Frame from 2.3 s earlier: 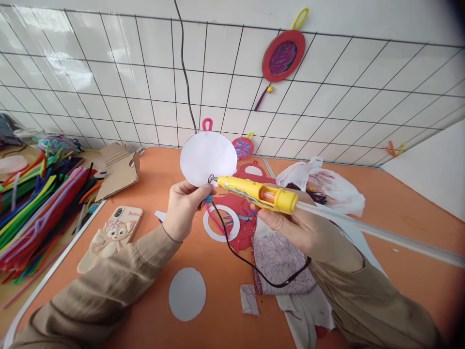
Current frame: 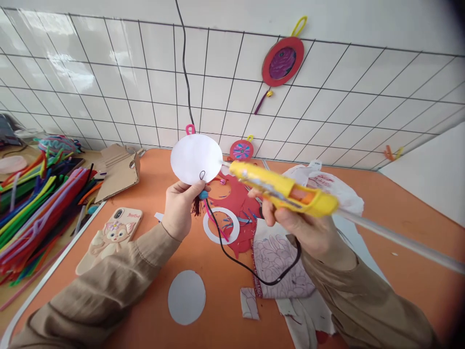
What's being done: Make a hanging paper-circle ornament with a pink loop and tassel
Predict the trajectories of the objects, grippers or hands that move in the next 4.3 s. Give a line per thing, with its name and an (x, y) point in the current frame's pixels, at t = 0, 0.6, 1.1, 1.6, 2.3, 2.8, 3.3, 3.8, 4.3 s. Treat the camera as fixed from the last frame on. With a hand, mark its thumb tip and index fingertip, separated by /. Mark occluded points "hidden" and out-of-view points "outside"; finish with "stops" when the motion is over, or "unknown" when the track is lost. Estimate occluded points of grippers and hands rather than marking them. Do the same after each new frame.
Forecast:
white paper circle with pink loop and tassel: (196, 159) (162, 109) (185, 139) (232, 163) (249, 169) (248, 170) (253, 172) stops
yellow hot glue gun: (282, 189) (183, 186) (187, 182) stops
left hand: (207, 180)/(206, 186) (179, 156)/(177, 165) (195, 165)/(191, 171) (237, 189)/(236, 195) (246, 197)/(248, 203) (247, 199)/(247, 206) (252, 201)/(251, 207) (253, 203)/(253, 206) (253, 204)/(256, 204)
right hand: (271, 205)/(264, 208) (193, 188)/(185, 177) (211, 213)/(206, 202) unknown

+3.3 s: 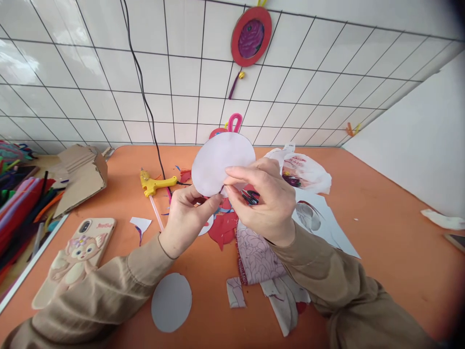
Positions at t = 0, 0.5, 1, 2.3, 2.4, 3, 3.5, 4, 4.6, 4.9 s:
white paper circle with pink loop and tassel: (223, 164) (221, 165) (223, 164) (206, 173) (208, 170) (203, 153) (204, 156) (222, 163) (218, 160) (217, 163)
left hand: (225, 195)/(225, 201) (227, 197)/(228, 200) (226, 198)/(230, 198) (223, 195)/(224, 194) (222, 193)/(222, 193) (213, 187)/(212, 187) (213, 187)/(213, 186) (229, 197)/(226, 196) (221, 191)/(220, 195) (225, 193)/(223, 193)
right hand: (234, 181)/(224, 175) (232, 180)/(223, 177) (233, 181)/(223, 178) (231, 184)/(210, 177) (232, 183)/(212, 177) (242, 159)/(239, 151) (228, 180)/(214, 170) (214, 192)/(210, 176) (222, 179)/(210, 173) (218, 180)/(217, 187)

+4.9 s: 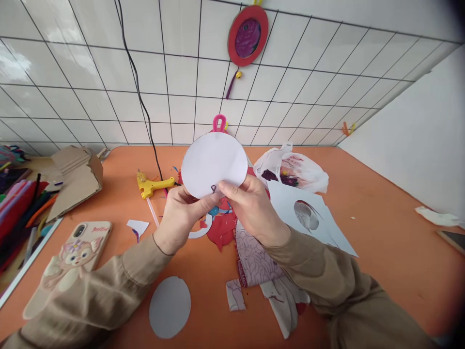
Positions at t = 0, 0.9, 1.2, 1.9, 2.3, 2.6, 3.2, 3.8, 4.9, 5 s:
white paper circle with pink loop and tassel: (214, 165) (210, 162) (207, 159) (210, 158) (208, 161) (207, 162) (211, 159) (213, 162) (215, 166) (211, 169)
left hand: (223, 195)/(221, 195) (216, 189)/(215, 195) (220, 192)/(214, 196) (216, 189)/(216, 186) (219, 191)/(218, 186) (222, 194)/(219, 191) (211, 188)/(208, 194) (213, 189)/(212, 194) (211, 187)/(216, 193) (217, 191)/(215, 195)
right hand: (216, 182)/(215, 189) (222, 192)/(209, 191) (222, 191)/(208, 189) (227, 193)/(212, 191) (225, 193)/(208, 192) (227, 192)/(211, 193) (244, 177)/(228, 155) (221, 194)/(226, 194) (225, 178)/(242, 193) (223, 179)/(240, 195)

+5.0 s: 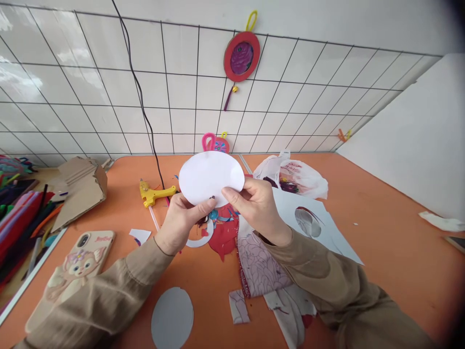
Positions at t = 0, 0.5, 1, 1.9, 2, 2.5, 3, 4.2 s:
white paper circle with pink loop and tassel: (211, 178) (213, 176) (215, 175) (225, 167) (226, 165) (213, 178) (210, 180) (196, 176)
left hand: (217, 199)/(215, 203) (214, 196)/(215, 204) (213, 195)/(216, 198) (202, 185)/(219, 198) (202, 188)/(217, 194) (213, 197)/(214, 200) (210, 196)/(213, 195) (204, 189)/(204, 189)
right hand: (223, 188)/(240, 203) (222, 186)/(236, 201) (224, 185)/(228, 199) (231, 179)/(241, 197) (231, 180)/(240, 197) (222, 188)/(234, 204) (221, 191)/(233, 206) (241, 176)/(239, 178)

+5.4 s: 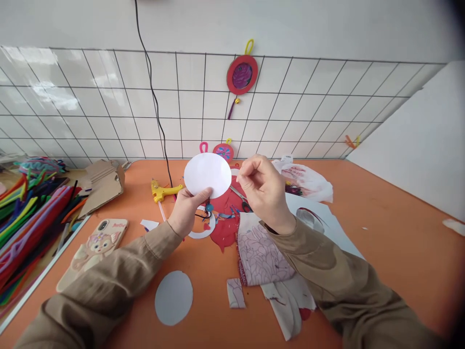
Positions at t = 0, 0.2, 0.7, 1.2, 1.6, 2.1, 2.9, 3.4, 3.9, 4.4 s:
white paper circle with pink loop and tassel: (208, 175) (209, 172) (198, 174) (208, 196) (211, 203) (217, 211) (218, 207) (229, 217) (229, 224) (221, 213)
left hand: (214, 188)/(213, 191) (216, 185)/(214, 183) (211, 193)/(206, 185) (212, 213)/(209, 212) (214, 217)/(210, 219) (226, 232)/(219, 230) (217, 227)/(217, 229) (217, 223)/(225, 223) (222, 222)/(210, 227) (213, 211)/(210, 208)
right hand: (241, 173)/(245, 178) (251, 174)/(252, 181) (229, 215)/(218, 205) (215, 234)/(204, 235) (220, 232)/(214, 225) (224, 223)/(220, 222) (225, 220)/(228, 227) (235, 226)/(236, 228) (226, 242)/(215, 247) (216, 234)/(213, 226)

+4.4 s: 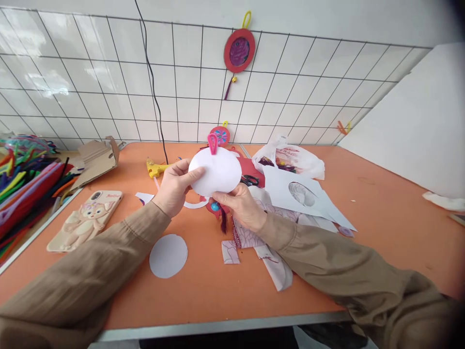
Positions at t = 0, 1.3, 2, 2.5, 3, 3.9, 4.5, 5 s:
white paper circle with pink loop and tassel: (215, 172) (200, 169) (208, 190) (201, 203) (201, 210) (193, 209) (197, 203) hidden
white paper ring: (195, 199) (195, 199) (195, 199) (195, 199) (195, 199) (205, 195) (220, 179) (223, 174)
left hand: (207, 167)/(205, 168) (200, 160)/(198, 159) (209, 176)/(207, 182) (175, 143)/(195, 165) (175, 150)/(188, 165) (199, 179)/(194, 198) (190, 172)/(191, 193) unknown
right hand: (210, 193)/(207, 190) (213, 211)/(200, 200) (217, 183)/(224, 189) (211, 196)/(216, 198) (210, 197)/(219, 205) (213, 197)/(216, 196) (227, 171)/(222, 169) (248, 173)/(243, 169)

